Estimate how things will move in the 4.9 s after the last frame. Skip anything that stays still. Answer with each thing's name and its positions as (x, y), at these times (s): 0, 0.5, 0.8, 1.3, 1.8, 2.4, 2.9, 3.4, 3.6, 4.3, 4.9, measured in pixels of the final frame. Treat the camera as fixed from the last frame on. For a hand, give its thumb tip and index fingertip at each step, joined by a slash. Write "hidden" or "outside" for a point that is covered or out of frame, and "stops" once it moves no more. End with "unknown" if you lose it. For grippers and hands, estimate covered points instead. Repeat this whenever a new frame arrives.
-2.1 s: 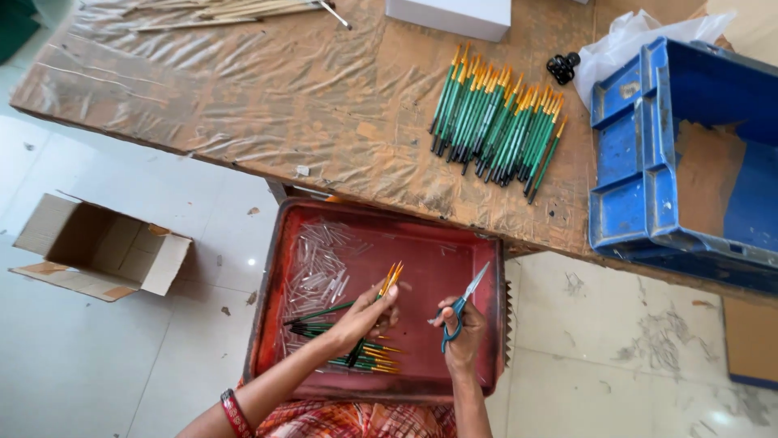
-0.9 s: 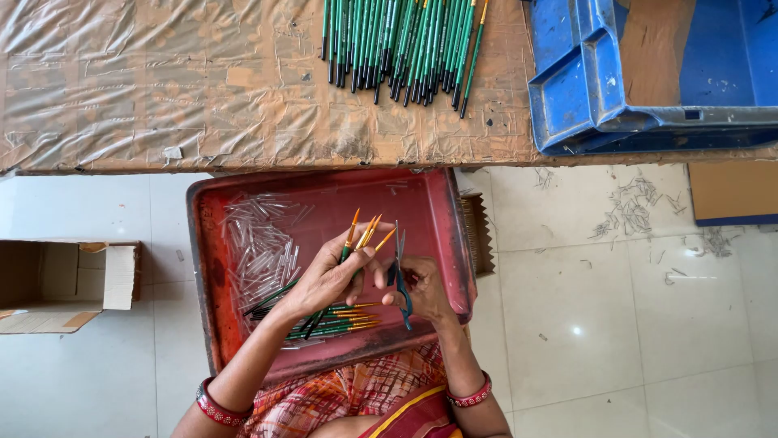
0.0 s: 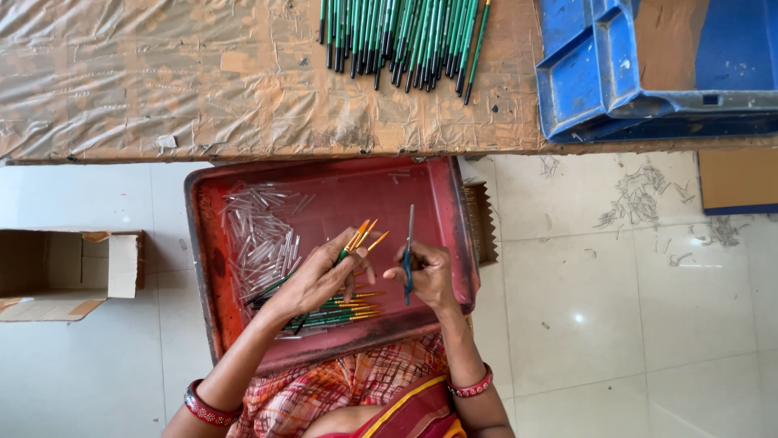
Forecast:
blue-handled scissors: (407, 251) (403, 257) (397, 263) (394, 262) (403, 251) (396, 261) (391, 263) (391, 260) (396, 253) (409, 249) (394, 253)
left hand: (357, 253)/(368, 242) (356, 252)/(363, 247) (370, 249)/(384, 219) (368, 250)/(385, 218) (355, 265)/(363, 245) (366, 246)/(368, 241) (367, 245)/(378, 216) (370, 246)/(379, 218) (365, 249)/(377, 224) (367, 242)/(369, 228) (369, 235)/(382, 215)
right hand: (388, 275)/(396, 262) (383, 286)/(387, 263) (377, 295)/(385, 271) (375, 291)/(382, 270) (382, 272)/(393, 262) (377, 289)/(385, 269) (373, 294)/(378, 270) (372, 287)/(382, 269) (376, 277)/(390, 262) (388, 275)/(395, 250) (378, 288)/(381, 260)

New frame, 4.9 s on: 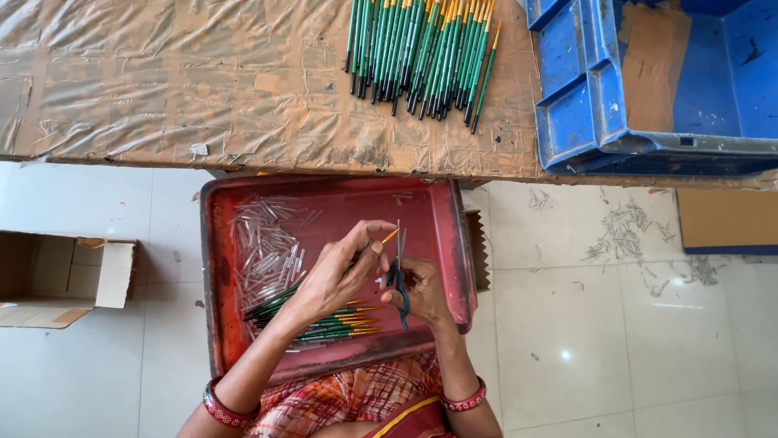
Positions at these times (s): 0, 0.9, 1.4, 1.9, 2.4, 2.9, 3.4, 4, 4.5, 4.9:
blue-handled scissors: (397, 268) (417, 269) (387, 273) (383, 276) (386, 279) (387, 279) (415, 277) (399, 294) (395, 293) (393, 292)
bunch of green paintbrushes: (355, 259) (325, 298) hidden hidden hidden hidden hidden hidden hidden hidden
bunch of green paintbrushes: hidden hidden (376, 28) (356, 13) outside (306, 16) (368, 252) (351, 289) (347, 288) (343, 288)
left hand: (379, 245)/(391, 227) (355, 287)/(361, 272) (386, 59)/(373, 41) (376, 7)/outside outside outside (390, 228)/(405, 237) (379, 271)/(395, 257) (373, 269)/(389, 256) (369, 271)/(386, 257)
right hand: (381, 300)/(384, 275) (394, 283)/(399, 274) (366, 285)/(374, 276) (363, 292)/(371, 279) (362, 293)/(374, 282) (361, 292)/(375, 282) (394, 287)/(398, 275) (382, 323)/(381, 302) (380, 324)/(382, 304) (375, 318)/(384, 304)

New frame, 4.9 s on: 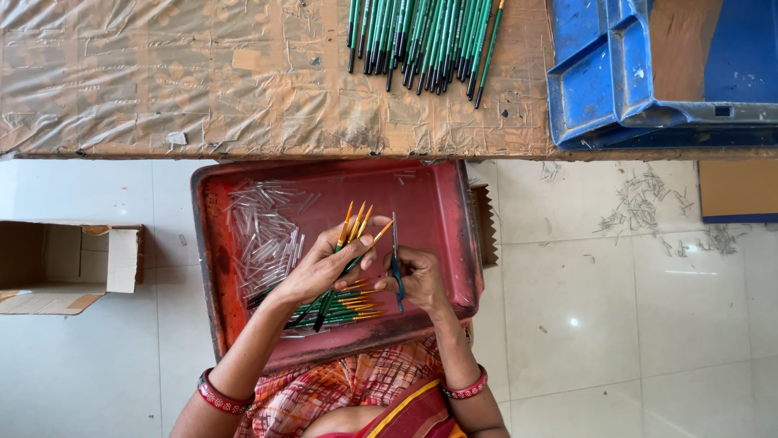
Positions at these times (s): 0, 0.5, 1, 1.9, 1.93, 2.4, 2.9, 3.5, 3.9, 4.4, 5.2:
blue-handled scissors: (395, 259) (411, 252) (399, 262) (397, 256) (400, 254) (407, 251) (395, 259) (391, 257) (408, 247) (392, 257) (388, 256)
bunch of green paintbrushes: (340, 257) (318, 260) (340, 256) (334, 255) (334, 256) (327, 256) (339, 254) (338, 252) (318, 275) (332, 252) (333, 250)
left hand: (367, 238)/(386, 223) (337, 254)/(345, 229) (378, 242)/(391, 215) (367, 245)/(378, 220) (365, 247)/(374, 224) (356, 247)/(358, 230) (372, 236)/(383, 212) (369, 237)/(379, 217) (335, 267)/(343, 246) (364, 234)/(377, 223) (364, 235)/(377, 216)
right hand: (376, 286)/(387, 271) (390, 275)/(396, 260) (379, 292)/(386, 270) (378, 280)/(390, 267) (380, 277)/(392, 264) (384, 275)/(393, 257) (375, 287)/(383, 268) (372, 283)/(384, 267) (385, 265)/(394, 253) (372, 284)/(381, 264) (369, 283)/(384, 268)

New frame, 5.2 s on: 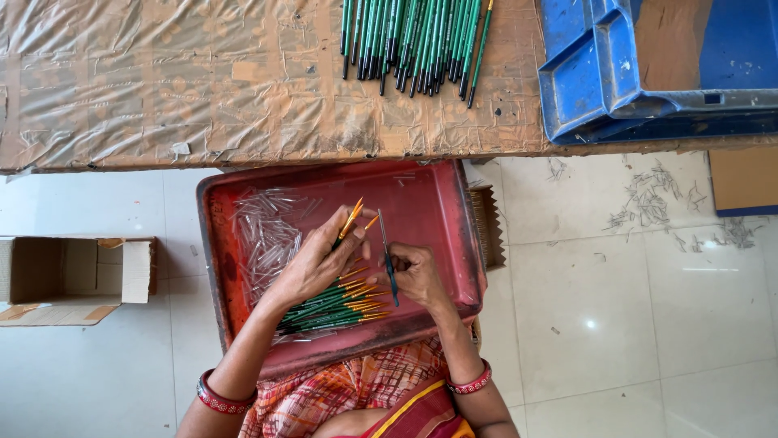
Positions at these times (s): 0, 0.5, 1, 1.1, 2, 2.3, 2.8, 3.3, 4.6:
blue-handled scissors: (387, 255) (399, 246) (392, 255) (390, 256) (407, 248) (397, 257) (397, 257) (393, 255) (391, 247)
bunch of green paintbrushes: (331, 248) (318, 259) (334, 250) (333, 251) (319, 264) (348, 247) (343, 250) (339, 249) hidden
left hand: (361, 233)/(373, 215) (343, 250)/(341, 239) (362, 237)/(380, 207) (362, 235)/(380, 205) (350, 256)/(351, 233) (367, 238)/(373, 225) (362, 237)/(377, 207) (356, 238)/(372, 209) outside
right hand: (369, 282)/(384, 267) (377, 270)/(388, 256) (373, 284)/(379, 263) (373, 285)/(377, 263) (386, 270)/(395, 254) (375, 286)/(382, 260) (376, 288)/(382, 260) (373, 282)/(384, 265) (373, 259)/(373, 256)

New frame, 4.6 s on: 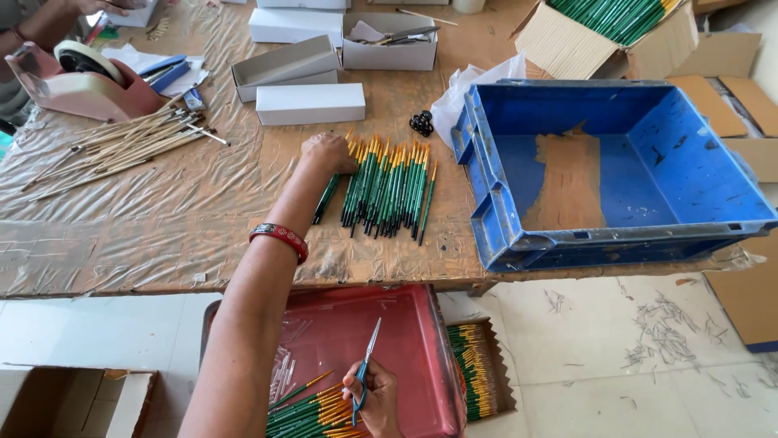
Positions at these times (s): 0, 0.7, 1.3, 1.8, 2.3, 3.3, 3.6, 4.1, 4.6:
blue-handled scissors: (363, 367) (368, 363) (402, 357) (385, 383) (377, 385) (378, 381) (369, 388) (366, 387) (381, 376)
bunch of green paintbrushes: (333, 180) (288, 154) (327, 303) (330, 375) (324, 375) (306, 388) (307, 376) (307, 377) (309, 396)
left hand: (353, 167)/(339, 153) (300, 127)/(302, 134) (340, 270)/(357, 281) (353, 354)/(371, 344) (346, 356)/(364, 346) (334, 370)/(340, 358) (337, 356)/(354, 339) (337, 359)/(352, 340) (332, 389)/(345, 367)
right hand: (346, 377)/(348, 378) (350, 369)/(356, 370) (381, 366)/(385, 360) (364, 409)/(373, 392) (359, 416)/(368, 399) (359, 404)/(368, 392) (350, 415)/(360, 402) (349, 415)/(362, 403) (361, 398)/(371, 390)

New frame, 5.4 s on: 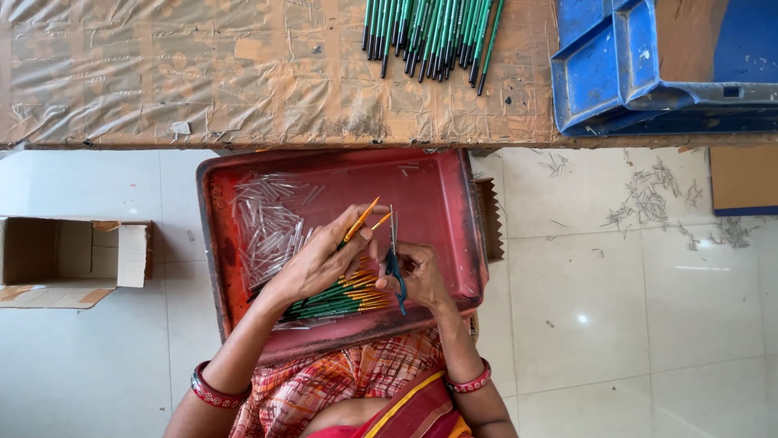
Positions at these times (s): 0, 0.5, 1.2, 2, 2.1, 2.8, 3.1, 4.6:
blue-handled scissors: (394, 255) (391, 255) (423, 237) (394, 258) (393, 258) (412, 242) (407, 250) (395, 250)
bunch of green paintbrushes: (337, 248) (333, 251) (320, 272) (336, 259) (337, 259) (324, 282) (321, 277) (328, 264)
left hand: (371, 232)/(384, 208) (366, 233)/(380, 209) (343, 273)/(346, 255) (368, 243)/(387, 213) (367, 243)/(385, 212) (347, 277)/(359, 259) (349, 271)/(347, 250) (355, 254)/(367, 230)
right hand: (376, 284)/(382, 266) (373, 281)/(382, 265) (399, 259)/(406, 244) (376, 289)/(384, 271) (376, 288)/(384, 273) (389, 264)/(395, 252) (385, 272)/(392, 255) (373, 272)/(388, 261)

